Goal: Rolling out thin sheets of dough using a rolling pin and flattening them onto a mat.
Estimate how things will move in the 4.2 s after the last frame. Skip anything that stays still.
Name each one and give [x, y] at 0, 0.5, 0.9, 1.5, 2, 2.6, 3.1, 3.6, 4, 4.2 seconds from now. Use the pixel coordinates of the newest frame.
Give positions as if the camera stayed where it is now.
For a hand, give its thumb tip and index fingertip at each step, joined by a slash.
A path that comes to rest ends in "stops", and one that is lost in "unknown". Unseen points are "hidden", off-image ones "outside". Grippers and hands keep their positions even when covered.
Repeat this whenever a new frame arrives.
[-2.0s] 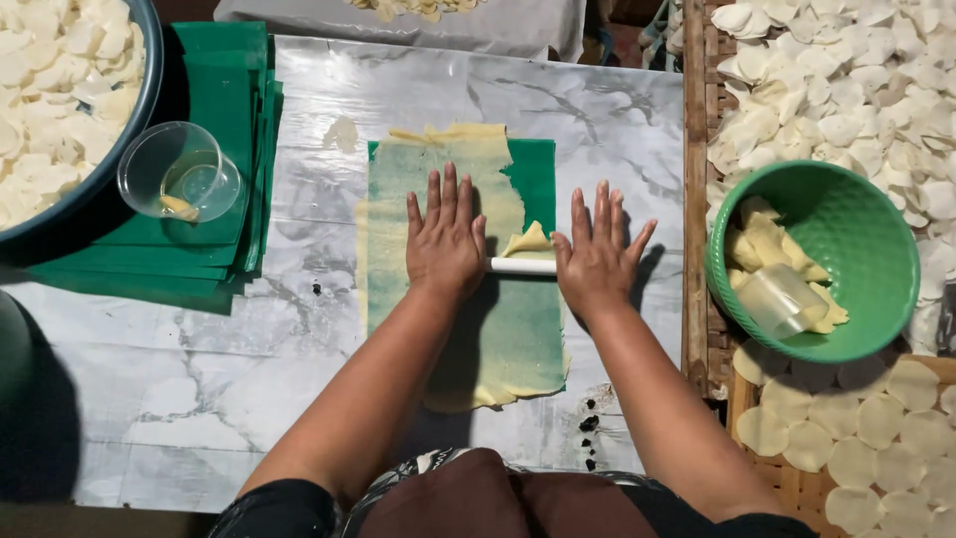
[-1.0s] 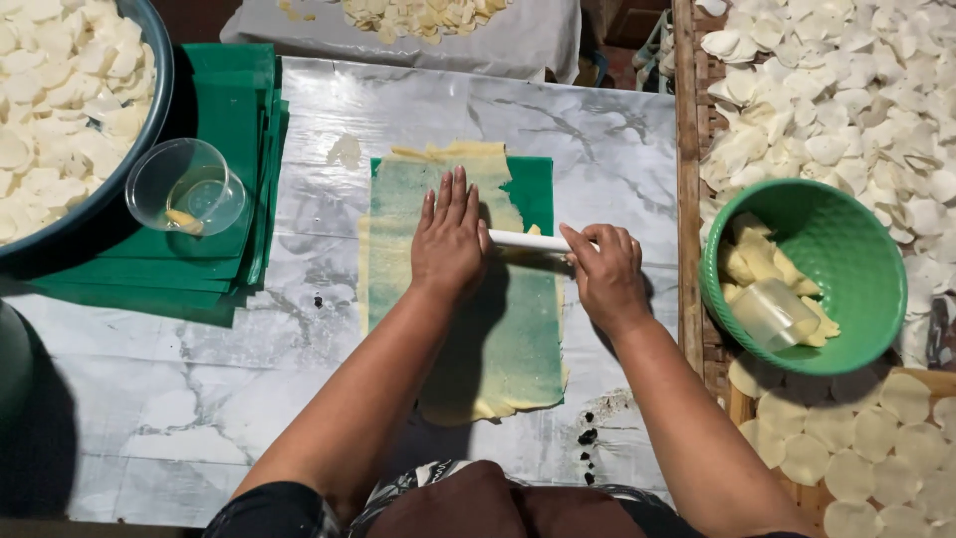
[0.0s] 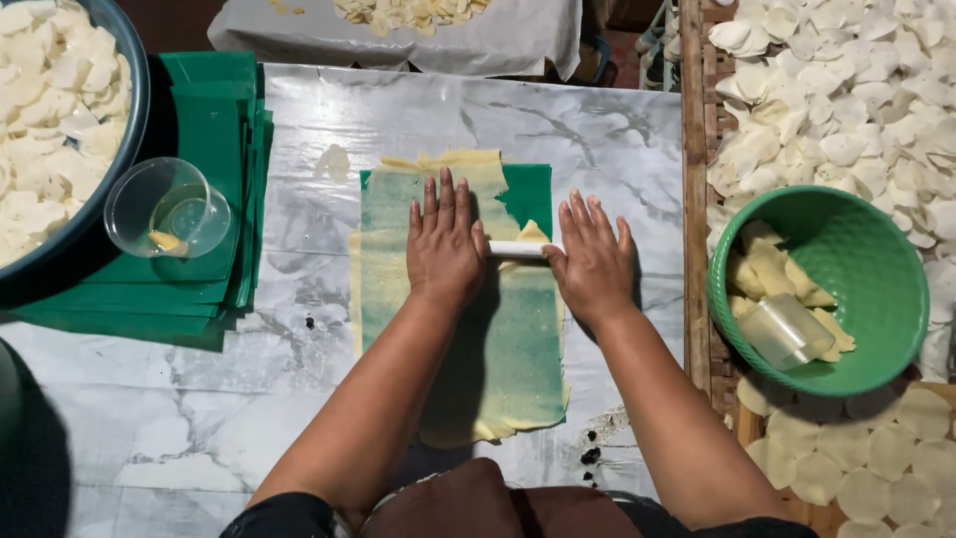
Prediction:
white rolling pin: [515, 250] [517, 250] [513, 266] [525, 279] [513, 285] [502, 298] [502, 274] [518, 251] [520, 244] [517, 268]
left hand: [480, 225]/[463, 182] [483, 218]/[463, 175] [480, 245]/[462, 202] [494, 292]/[499, 262] [480, 288]/[492, 273] [476, 299]/[484, 284] [473, 276]/[483, 258] [494, 244]/[474, 202] [492, 209]/[467, 170] [490, 266]/[469, 219]
right hand: [544, 244]/[562, 205] [544, 227]/[573, 185] [544, 262]/[576, 218] [536, 221]/[529, 200] [566, 246]/[572, 257] [542, 251]/[540, 240] [562, 245]/[572, 243] [554, 224]/[574, 187] [554, 201]/[575, 164] [552, 258]/[579, 215]

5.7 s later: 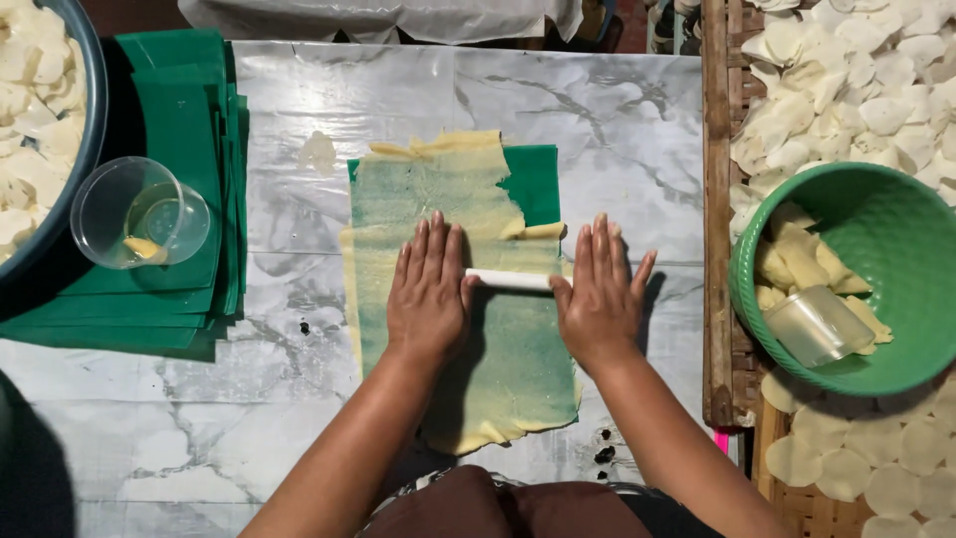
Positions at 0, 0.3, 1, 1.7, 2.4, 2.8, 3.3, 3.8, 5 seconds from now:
white rolling pin: [515, 281] [518, 256] [519, 241] [513, 268] [519, 225] [520, 237] [520, 226] stops
left hand: [478, 276]/[456, 228] [482, 228]/[457, 183] [477, 177]/[451, 132] [526, 268]/[524, 224] [489, 220]/[473, 173] [487, 225]/[469, 183] [484, 209]/[463, 170] [484, 207]/[466, 168] [478, 216]/[456, 169]
right hand: [550, 275]/[585, 228] [550, 227]/[581, 180] [544, 182]/[575, 137] [558, 283]/[558, 261] [575, 240]/[564, 208] [572, 251]/[564, 219] [579, 243]/[571, 209] [561, 231]/[570, 191] [552, 234]/[581, 184]

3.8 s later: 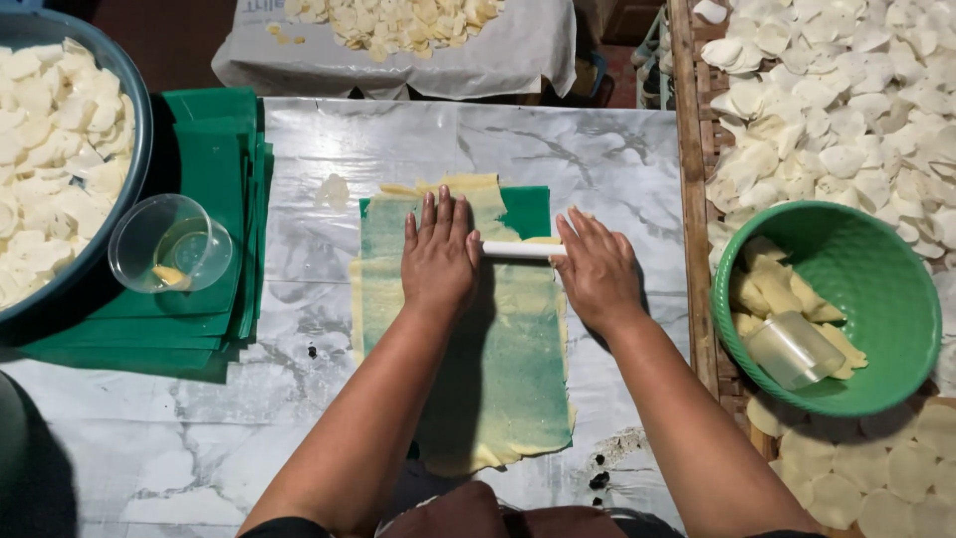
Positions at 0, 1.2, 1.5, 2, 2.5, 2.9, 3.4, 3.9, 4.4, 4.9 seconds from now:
white rolling pin: [515, 250] [514, 251] [512, 249] [521, 281] [520, 282] [515, 236] [524, 277] [494, 369] [526, 395] [518, 335]
left hand: [479, 235]/[461, 199] [472, 243]/[452, 200] [471, 225]/[450, 185] [476, 298]/[459, 254] [479, 291]/[456, 247] [471, 184]/[444, 146] [471, 286]/[459, 243] [431, 373]/[443, 353] [506, 495]/[512, 442] [475, 373]/[469, 325]
right hand: [551, 257]/[559, 220] [543, 259]/[569, 213] [542, 239]/[570, 198] [549, 307]/[575, 257] [535, 298]/[570, 248] [529, 191]/[556, 147] [545, 295]/[557, 255] [554, 382]/[543, 362] [584, 426]/[576, 401] [536, 351]/[555, 309]

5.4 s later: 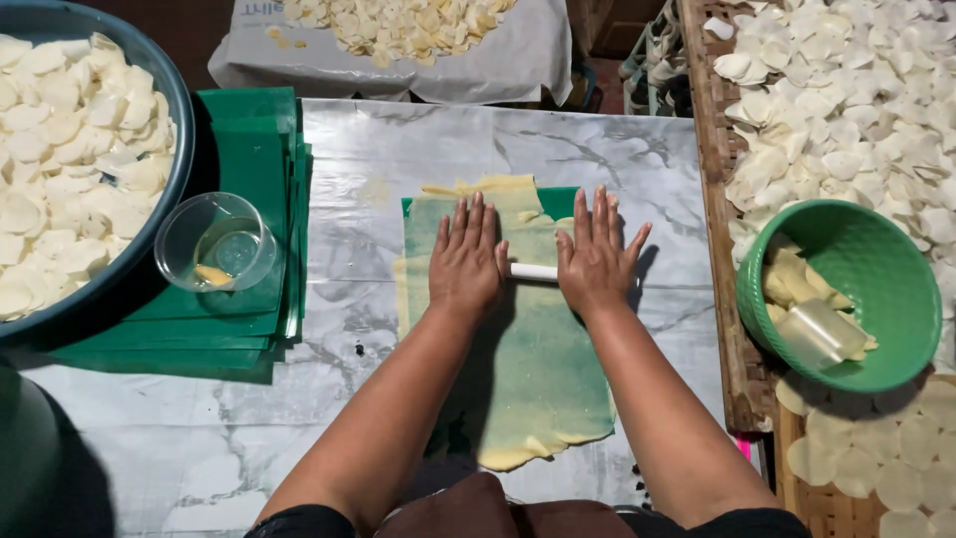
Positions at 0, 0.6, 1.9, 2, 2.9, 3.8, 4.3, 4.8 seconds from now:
white rolling pin: [538, 273] [532, 258] [539, 218] [538, 224] [533, 205] [536, 205] [505, 230] [461, 268]
left hand: [509, 244]/[490, 206] [494, 245]/[479, 204] [497, 161]/[476, 126] [499, 172]/[479, 136] [491, 132]/[466, 93] [490, 135]/[461, 101] [432, 188]/[414, 142] [424, 249]/[400, 213]
right hand: [556, 233]/[580, 192] [560, 253]/[592, 217] [559, 161]/[590, 124] [562, 172]/[592, 132] [567, 146]/[586, 112] [563, 147]/[589, 123] [572, 261]/[562, 237] [479, 264]/[501, 213]

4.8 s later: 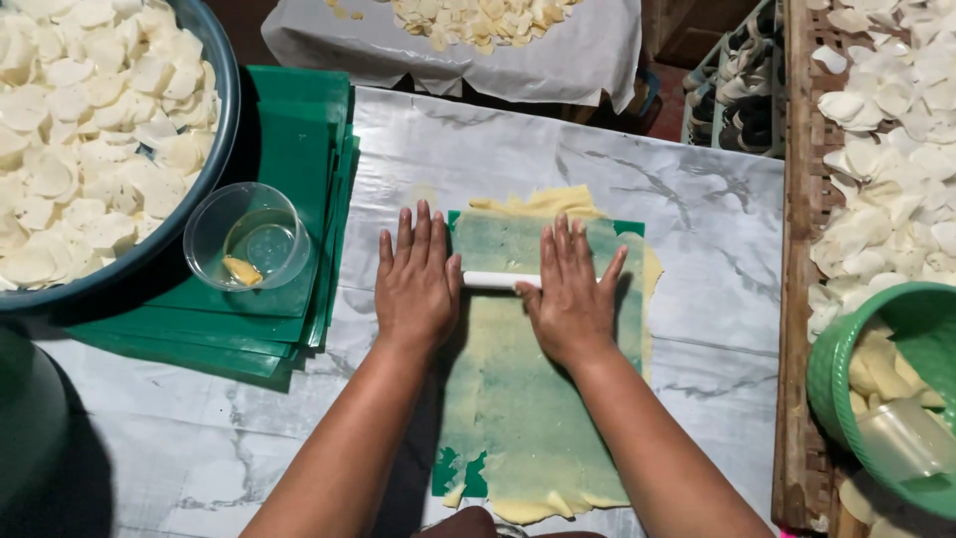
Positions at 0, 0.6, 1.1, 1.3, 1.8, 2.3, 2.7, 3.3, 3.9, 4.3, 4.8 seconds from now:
white rolling pin: [496, 282] [490, 249] [488, 231] [486, 247] [494, 303] [511, 340] [513, 388] [526, 387] [529, 368] [520, 388] [517, 374]
small scrap of yellow dough: hidden hidden hidden hidden [532, 481] [532, 481] [532, 481] [529, 479] [492, 459] [486, 435] [497, 432]
left hand: [460, 258]/[439, 216] [450, 190]/[425, 153] [441, 146]/[417, 116] [436, 177]/[407, 137] [449, 285]/[434, 250] [468, 284]/[447, 239] [469, 383]/[457, 336] [472, 389]/[462, 345] [463, 361]/[460, 340] [472, 456]/[487, 425] [457, 460]/[480, 410]
right hand: [516, 281]/[545, 230] [512, 219]/[532, 169] [512, 185]/[537, 142] [504, 223]/[531, 171] [553, 322]/[544, 299] [558, 310]/[571, 268] [557, 400]/[572, 355] [536, 496]/[533, 483] [503, 475]/[493, 459] [489, 440]/[496, 439] [562, 392]/[552, 371]

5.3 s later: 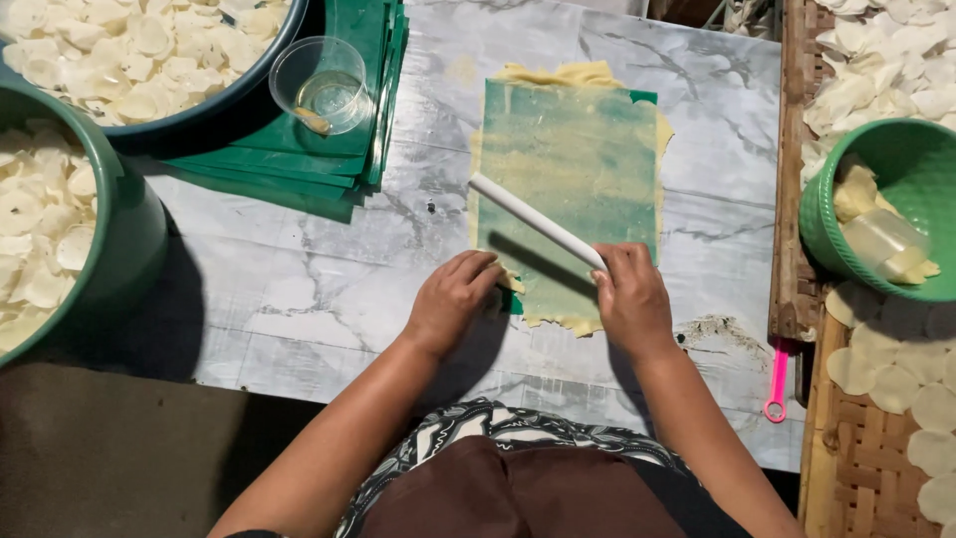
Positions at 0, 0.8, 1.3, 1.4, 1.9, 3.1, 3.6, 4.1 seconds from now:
white rolling pin: [550, 229] [507, 270] [506, 266] [505, 276] [506, 283] [507, 274] [512, 298] [512, 285]
small scrap of yellow dough: [509, 281] [501, 266] [496, 255] [496, 255] [496, 255] hidden hidden hidden
left hand: [490, 280]/[499, 270] [465, 247]/[463, 209] [473, 232]/[456, 194] [471, 245]/[457, 207] [470, 259]/[455, 217] [466, 254]/[451, 216] [459, 303]/[446, 263] [468, 271]/[451, 231]
right hand: [596, 274]/[596, 250] [558, 297]/[549, 273] [525, 277]/[550, 233] [524, 296]/[551, 250] [533, 293]/[555, 250] [539, 281]/[560, 236] [543, 333]/[558, 286] [540, 298]/[565, 252]

